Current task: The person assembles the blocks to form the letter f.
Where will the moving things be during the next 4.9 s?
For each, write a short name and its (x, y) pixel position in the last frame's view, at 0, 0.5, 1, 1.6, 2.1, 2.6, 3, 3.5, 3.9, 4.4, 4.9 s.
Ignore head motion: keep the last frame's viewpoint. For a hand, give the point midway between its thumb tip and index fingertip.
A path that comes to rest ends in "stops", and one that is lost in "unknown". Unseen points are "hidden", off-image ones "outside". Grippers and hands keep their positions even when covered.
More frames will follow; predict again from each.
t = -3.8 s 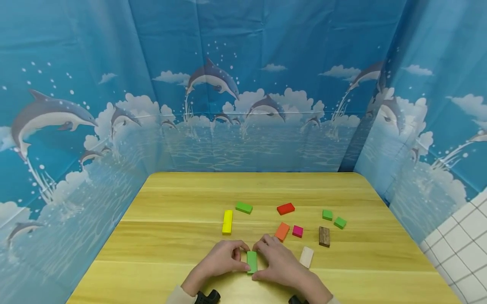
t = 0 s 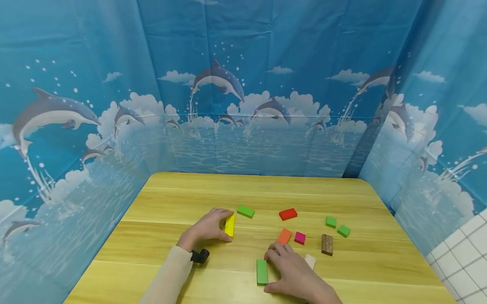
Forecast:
long yellow block: (230, 225) (234, 227) (245, 233) (256, 239) (259, 241) (260, 244) stops
left hand: (241, 225) (245, 226) (255, 232) (266, 238) (269, 241) (269, 241) (269, 242) (270, 242) (266, 229) (255, 213) (255, 207)
right hand: (270, 275) (270, 275) (270, 275) (271, 276) (270, 276) (270, 274) (270, 274) (271, 274) (270, 262) (269, 257) (268, 257)

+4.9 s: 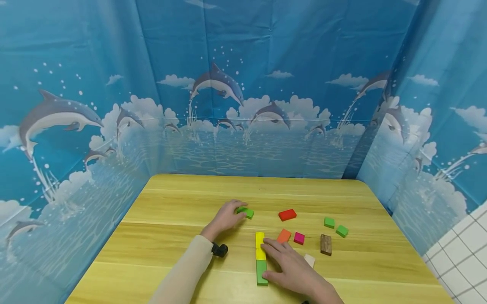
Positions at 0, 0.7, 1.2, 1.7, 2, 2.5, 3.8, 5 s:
green rectangular block: (245, 212) (246, 214) (245, 218) (244, 218) (246, 219) (251, 221) (260, 225) (261, 226)
left hand: (255, 208) (255, 212) (253, 217) (254, 211) (256, 213) (262, 215) (270, 222) (269, 225)

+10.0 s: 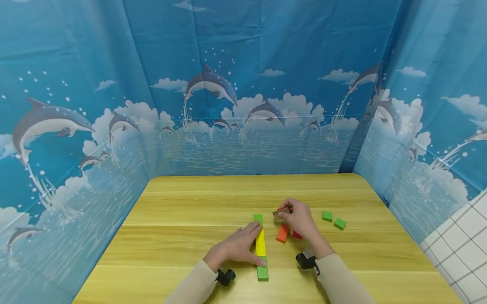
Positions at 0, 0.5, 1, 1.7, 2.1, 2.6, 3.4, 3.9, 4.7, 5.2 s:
brown wooden block: (279, 214) (272, 217) (267, 219) (268, 223) stops
pale beige block: (307, 253) (307, 253) (307, 253) (307, 253) (307, 253) (307, 253) (307, 253) (305, 266) (295, 258) (284, 234)
red rectangular block: (283, 209) hidden hidden (295, 214) (292, 214) (287, 214) stops
right hand: (287, 212) (279, 213) (275, 217) (276, 218) (284, 216) (297, 229) (306, 258) (307, 263) (300, 251) (288, 226)

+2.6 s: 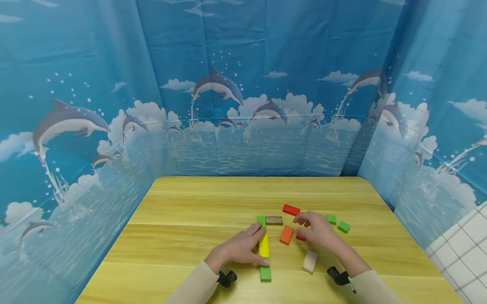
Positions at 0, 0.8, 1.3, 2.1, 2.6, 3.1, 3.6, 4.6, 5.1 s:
pale beige block: (310, 261) (310, 261) (311, 259) (301, 252) (290, 229) (278, 215) (264, 207) (248, 215) (248, 217)
right hand: (301, 226) (310, 255) (311, 259) (304, 247) (293, 224) (282, 211) (268, 204) (253, 212) (254, 214)

